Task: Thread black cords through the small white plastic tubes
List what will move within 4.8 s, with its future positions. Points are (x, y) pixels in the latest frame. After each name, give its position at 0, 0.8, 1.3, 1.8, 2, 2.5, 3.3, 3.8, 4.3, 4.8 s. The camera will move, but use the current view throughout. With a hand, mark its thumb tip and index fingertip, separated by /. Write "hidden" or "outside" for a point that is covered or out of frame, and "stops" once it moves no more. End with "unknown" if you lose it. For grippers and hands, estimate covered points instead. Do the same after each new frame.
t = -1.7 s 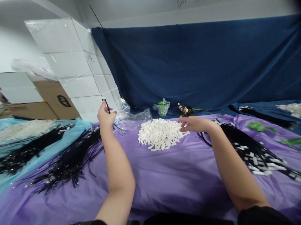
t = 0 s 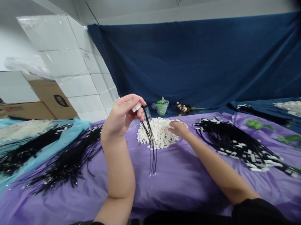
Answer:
bundle of black cords with white end piece: (150, 134) (167, 132) (168, 135) (161, 141) (162, 140) (159, 142) (156, 141) (157, 142) stops
small white plastic tube: hidden (167, 117) (160, 111) (155, 113) (153, 114) (149, 111) stops
left hand: (141, 98)/(144, 105) (156, 107)/(158, 109) (152, 119)/(155, 116) (153, 113)/(153, 123) (154, 111)/(152, 123) (150, 109)/(150, 120) (151, 108)/(151, 120) (149, 108)/(150, 119) (148, 108)/(149, 120) (150, 110)/(150, 123)
right hand: (169, 129)/(170, 125) (167, 119)/(168, 118) (162, 111)/(160, 111) (153, 117)/(149, 118) (154, 120)/(155, 117) (150, 126)/(156, 131) (219, 81)/(208, 87) (160, 115)/(162, 119) (160, 115)/(163, 120) (160, 115)/(161, 120)

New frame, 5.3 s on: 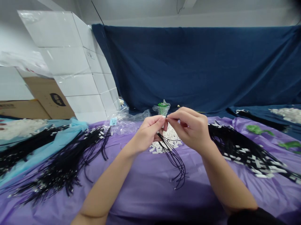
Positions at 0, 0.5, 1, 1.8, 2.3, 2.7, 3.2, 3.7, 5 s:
bundle of black cords with white end piece: (172, 153) (167, 147) (171, 148) (170, 145) (167, 144) (167, 144) (168, 146) (170, 147) (170, 155)
small white plastic tube: (164, 118) (154, 110) (154, 110) (156, 111) (158, 113) (159, 115) (160, 116) (162, 117) hidden
left hand: (167, 117)/(164, 131) (158, 109)/(158, 121) (156, 107)/(157, 118) (157, 110)/(158, 119) (160, 112)/(159, 122) (160, 113)/(162, 122) (161, 112)/(163, 122) (163, 113)/(165, 124) (166, 117)/(165, 130)
right hand: (172, 119)/(168, 124) (173, 120)/(173, 119) (163, 131)/(161, 135) (172, 121)/(168, 124) (219, 85)/(211, 90) (255, 84)/(242, 87) (173, 118)/(172, 119) (173, 119)/(171, 123) (172, 121)/(169, 123)

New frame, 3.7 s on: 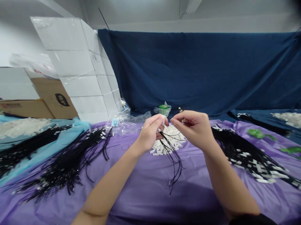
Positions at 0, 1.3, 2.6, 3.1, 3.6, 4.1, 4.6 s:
bundle of black cords with white end piece: (171, 148) (171, 156) (179, 146) (179, 147) (177, 148) stops
small white plastic tube: (164, 119) hidden (154, 110) (154, 110) (156, 112) (158, 113) (158, 114)
left hand: (165, 115)/(166, 126) (167, 119)/(166, 132) (154, 108)/(159, 117) (154, 106)/(157, 117) (156, 107)/(159, 118) (158, 109)/(160, 118) (157, 110)/(160, 119)
right hand: (175, 121)/(173, 125) (173, 123)/(171, 124) (172, 132)/(169, 135) (170, 135)/(167, 138) (170, 134)/(163, 134) (170, 135)/(168, 140) (171, 128)/(171, 132)

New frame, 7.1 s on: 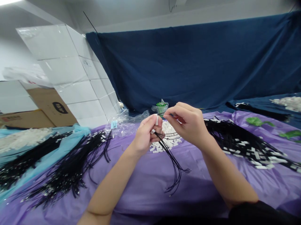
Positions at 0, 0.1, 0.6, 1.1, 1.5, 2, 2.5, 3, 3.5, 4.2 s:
bundle of black cords with white end piece: (169, 151) (169, 151) (167, 144) (169, 144) (167, 143) (167, 143) (167, 144) stops
small white plastic tube: (157, 119) (156, 119) (146, 113) (147, 113) (149, 114) (151, 115) (152, 115) (154, 116) stops
left hand: (158, 114)/(159, 126) (158, 113)/(158, 126) (147, 108)/(150, 117) (148, 108)/(151, 117) (149, 107)/(153, 117) (151, 108)/(154, 118) (153, 109)/(155, 120) (155, 111)/(157, 121) (154, 111)/(158, 122) (157, 112)/(157, 124)
right hand: (167, 115)/(166, 119) (167, 115)/(166, 119) (166, 119)/(166, 122) (161, 128)/(159, 133) (162, 124)/(162, 129) (173, 105)/(169, 105) (234, 77)/(224, 80) (172, 119)/(170, 123) (172, 119)/(170, 122) (174, 115)/(171, 122)

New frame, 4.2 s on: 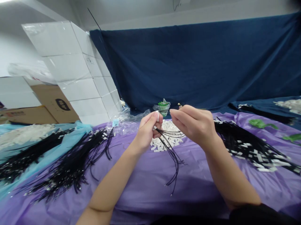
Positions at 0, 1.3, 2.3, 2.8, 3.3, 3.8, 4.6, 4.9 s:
bundle of black cords with white end piece: (169, 145) (166, 143) (161, 138) (165, 142) (164, 143) (165, 143) (165, 143) (163, 141)
small white plastic tube: (158, 116) (141, 108) (147, 109) (155, 116) (156, 117) (156, 118) (157, 118) (148, 111)
left hand: (160, 110)/(160, 123) (140, 105)/(144, 112) (147, 104)/(150, 113) (156, 109)/(158, 122) (158, 111)/(159, 124) (159, 111)/(159, 125) (160, 111)/(159, 125) (149, 104)/(150, 116)
right hand: (178, 114)/(175, 121) (164, 139)/(159, 132) (258, 94)/(228, 95) (171, 116)/(171, 120) (171, 116)/(170, 120) (173, 118)/(168, 121) (169, 116)/(166, 120) (171, 121)/(167, 125)

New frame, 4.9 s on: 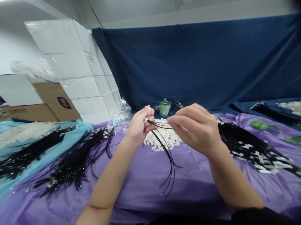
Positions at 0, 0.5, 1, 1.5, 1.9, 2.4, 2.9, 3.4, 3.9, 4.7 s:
bundle of black cords with white end piece: (164, 140) (161, 137) (162, 137) (165, 138) (166, 138) (166, 138) (167, 139) (167, 137) (162, 126) (163, 126)
small white plastic tube: (149, 110) (145, 108) (152, 110) (156, 112) (159, 113) (160, 113) (163, 115) (160, 112) (139, 107) (143, 106)
left hand: (151, 103)/(152, 115) (146, 101)/(149, 112) (153, 104)/(155, 115) (158, 108)/(160, 120) (161, 111)/(162, 122) (162, 113)/(163, 124) (164, 116)/(163, 127) (161, 110)/(161, 122) (138, 104)/(144, 110) (144, 101)/(146, 110)
right hand: (173, 121)/(169, 124) (174, 136)/(173, 135) (272, 89)/(245, 95) (167, 118)/(168, 122) (167, 118)/(167, 123) (167, 118)/(168, 122) (167, 116)/(170, 123) (166, 115)/(167, 119) (154, 132)/(157, 135) (154, 135)/(154, 141)

